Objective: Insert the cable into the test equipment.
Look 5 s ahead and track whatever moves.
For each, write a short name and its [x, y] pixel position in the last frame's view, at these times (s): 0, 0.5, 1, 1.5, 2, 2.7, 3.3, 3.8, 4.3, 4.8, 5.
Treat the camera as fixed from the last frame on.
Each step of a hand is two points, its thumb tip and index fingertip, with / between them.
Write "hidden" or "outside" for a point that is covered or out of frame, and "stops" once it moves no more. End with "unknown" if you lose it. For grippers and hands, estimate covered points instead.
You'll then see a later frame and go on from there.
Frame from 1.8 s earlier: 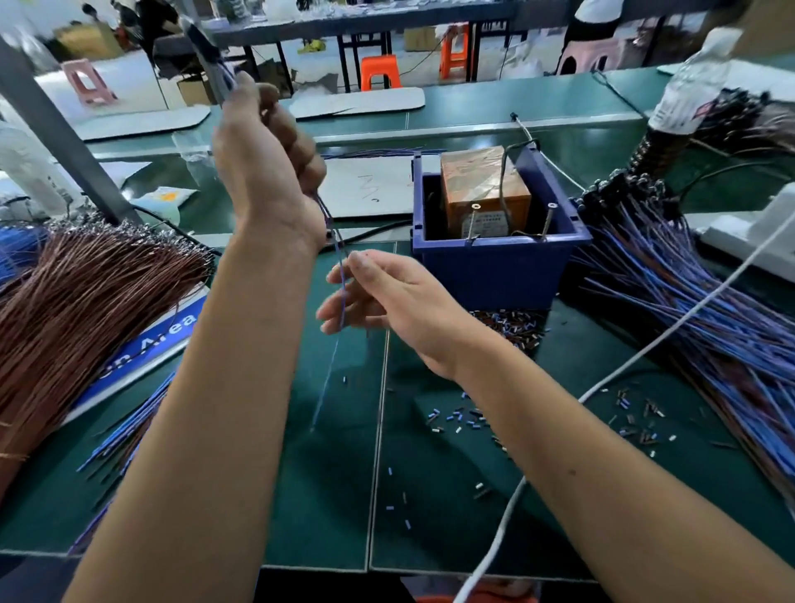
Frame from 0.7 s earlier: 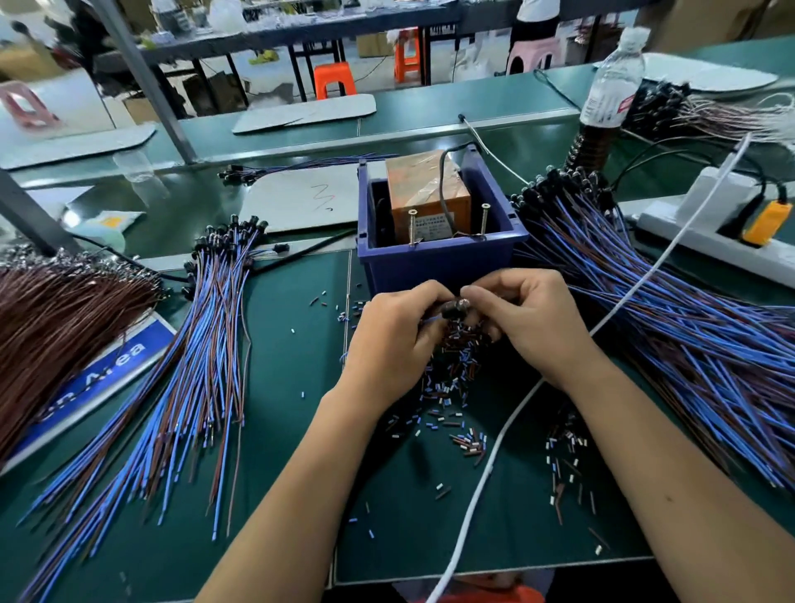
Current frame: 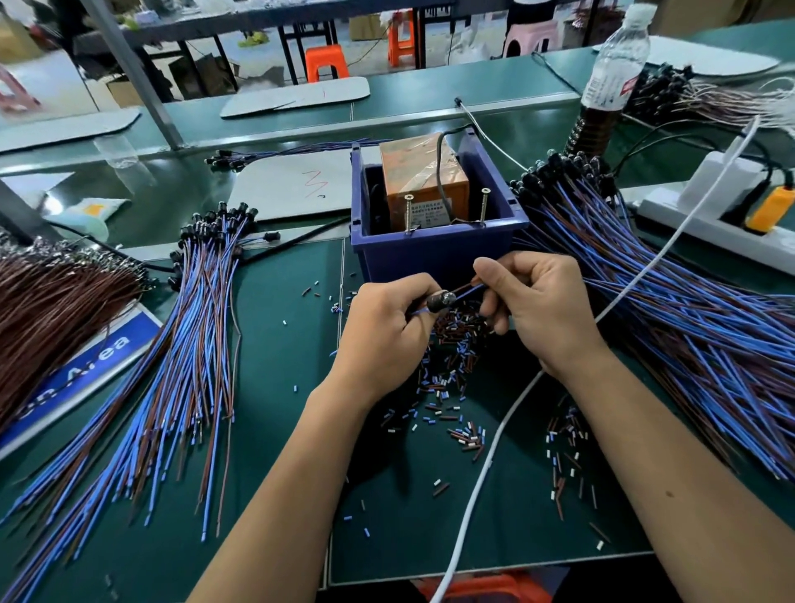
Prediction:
blue and brown bulb cable: [435, 303] [430, 302] [424, 302] [423, 338] [427, 341] [432, 342] outside [721, 217] [640, 259] hidden hidden
left hand: [428, 298]/[434, 314] [423, 302]/[428, 319] [419, 283]/[425, 306] [379, 256]/[369, 222] [383, 261]/[390, 231] [374, 255]/[386, 224] unknown
right hand: [477, 256]/[479, 285] [477, 261]/[486, 295] [437, 279]/[431, 280] [494, 240]/[496, 237] [505, 233]/[500, 215] [517, 237]/[506, 222] outside [768, 247]/[764, 230] [674, 274]/[686, 279] [325, 275]/[317, 274] [274, 331]/[271, 326]

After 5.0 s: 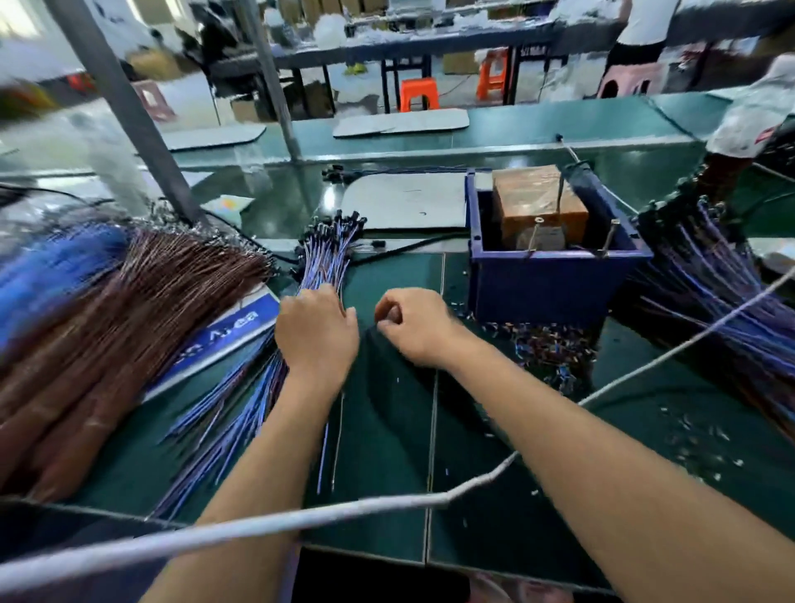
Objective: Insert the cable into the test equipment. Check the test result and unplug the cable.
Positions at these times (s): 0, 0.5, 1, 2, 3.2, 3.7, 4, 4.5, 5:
blue and brown bulb cable: hidden hidden [394, 321] [580, 305] [528, 304] [518, 350] [519, 352] [527, 355] [528, 353]
left hand: [349, 304]/[326, 309] [349, 283]/[334, 276] [374, 211]/[385, 220] [564, 309]/[566, 307] [532, 286]/[539, 316] [496, 266]/[504, 259] [490, 268]/[495, 250] [496, 269]/[511, 249] [491, 273]/[510, 256]
right hand: [382, 325]/[377, 321] [372, 334]/[380, 314] [396, 276]/[374, 320] [593, 289]/[581, 300] [572, 292]/[569, 293] [607, 272]/[609, 274] [636, 262]/[623, 263] [635, 254]/[625, 244] [639, 258]/[629, 245]

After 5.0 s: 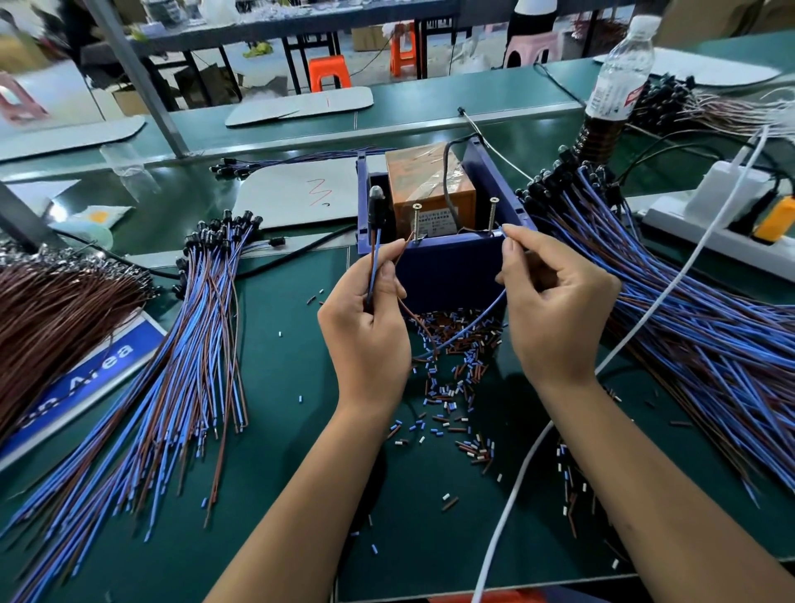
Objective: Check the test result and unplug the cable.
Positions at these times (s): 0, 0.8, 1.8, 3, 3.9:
blue and brown bulb cable: [429, 348] [429, 354] [426, 345] [428, 347] [428, 331]
left hand: [380, 268]/[398, 247] [383, 266]/[403, 247] [382, 254]/[394, 244] [385, 257]/[404, 247] [401, 248]/[407, 256]
right hand: [520, 235]/[512, 222] [515, 236]/[505, 225] [513, 224]/[503, 221] stops

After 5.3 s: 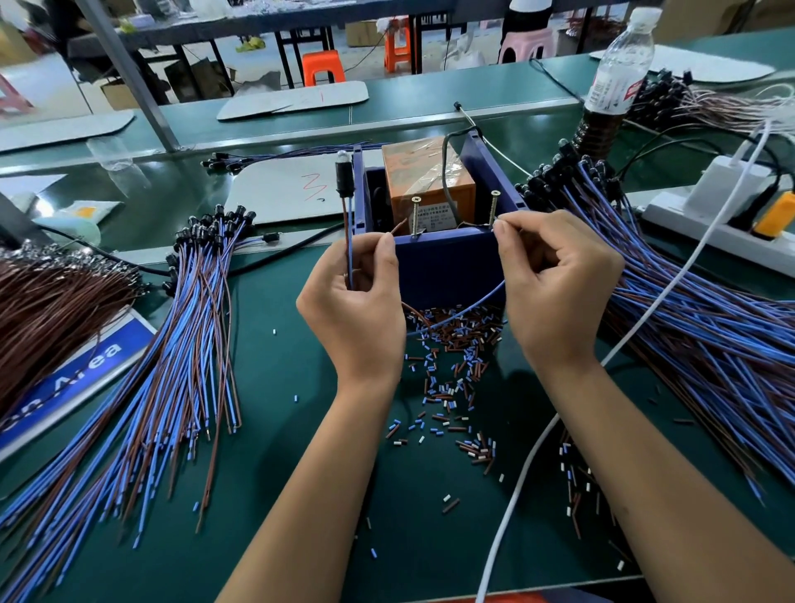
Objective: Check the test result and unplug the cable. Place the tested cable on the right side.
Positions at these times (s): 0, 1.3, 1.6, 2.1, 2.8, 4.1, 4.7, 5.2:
blue and brown bulb cable: [420, 329] [353, 198] [281, 103] [249, 78] [291, 135] hidden hidden hidden
blue and brown bulb cable: hidden hidden hidden hidden hidden hidden [252, 276] [266, 244]
left hand: [380, 239]/[388, 249] [234, 106]/[285, 102] [184, 15]/[228, 17] [214, 73]/[236, 81] [268, 142]/[267, 137] [212, 300]/[201, 276] [225, 262]/[240, 264] [186, 156]/[181, 137]
right hand: [513, 217]/[503, 223] outside outside [323, 85]/[338, 105] [340, 134]/[346, 143] [273, 351]/[272, 342] [263, 293]/[274, 309] [274, 256]/[269, 279]

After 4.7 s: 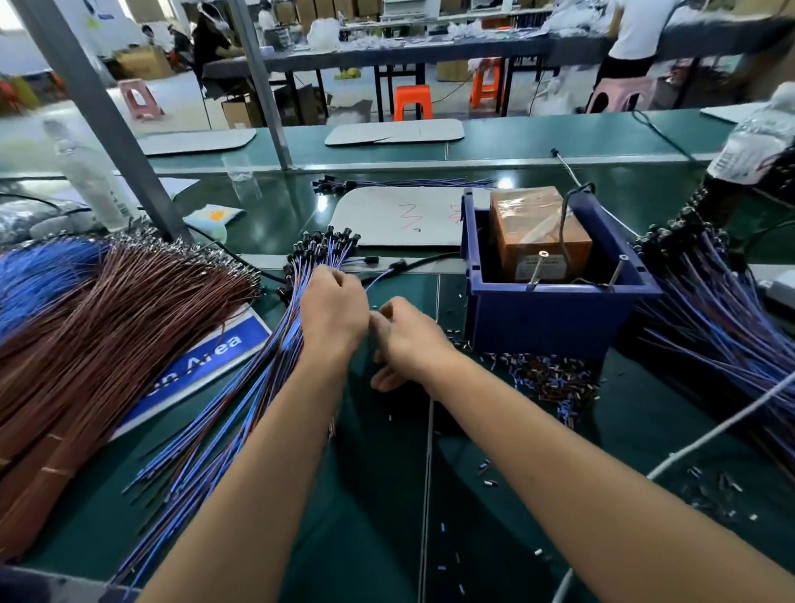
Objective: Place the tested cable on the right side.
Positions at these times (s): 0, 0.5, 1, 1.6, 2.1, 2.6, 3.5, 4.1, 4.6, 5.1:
blue and brown bulb cable: [360, 296] [393, 274] [463, 300] [549, 337] [541, 339] [545, 335] [540, 373] [538, 377] [554, 386] outside
left hand: [341, 280]/[352, 284] [342, 192]/[344, 177] [385, 179]/[400, 215] [551, 336]/[549, 344] [541, 347]/[543, 361] [543, 326]/[545, 337] [514, 308]/[515, 274] [506, 311]/[526, 279] [515, 296]/[531, 268] outside
right hand: [370, 313]/[376, 329] [399, 285]/[391, 306] [639, 311]/[630, 314] [597, 336]/[594, 339] [591, 343]/[592, 331] [605, 325]/[597, 330] [645, 292]/[634, 277] [648, 293]/[632, 282] [662, 303]/[651, 287] outside

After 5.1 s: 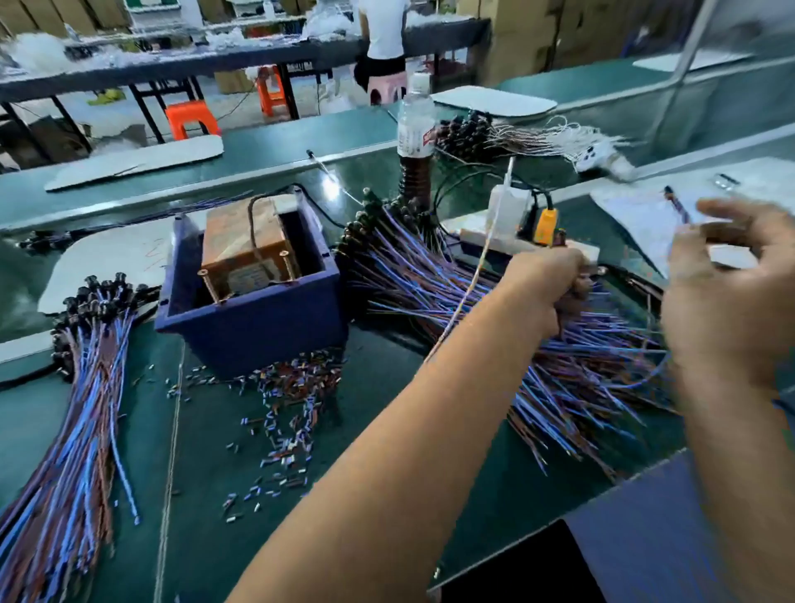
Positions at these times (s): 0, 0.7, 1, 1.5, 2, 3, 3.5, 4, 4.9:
blue and brown bulb cable: [584, 317] [479, 234] [463, 274] hidden hidden hidden hidden hidden hidden
blue and brown bulb cable: hidden hidden hidden hidden hidden [60, 349] [28, 312] [269, 346] [264, 367]
left hand: [575, 278]/[580, 276] [423, 174]/[445, 199] [413, 189]/[385, 223] [342, 304]/[305, 344] [97, 345]/[70, 365] outside unknown
right hand: [695, 223]/[697, 201] [517, 249]/[523, 270] [497, 294]/[488, 293] [368, 290]/[347, 287] [168, 439]/[171, 437] [101, 361]/[82, 416] [220, 364]/[204, 389] [300, 332]/[322, 375] [300, 327]/[312, 361]

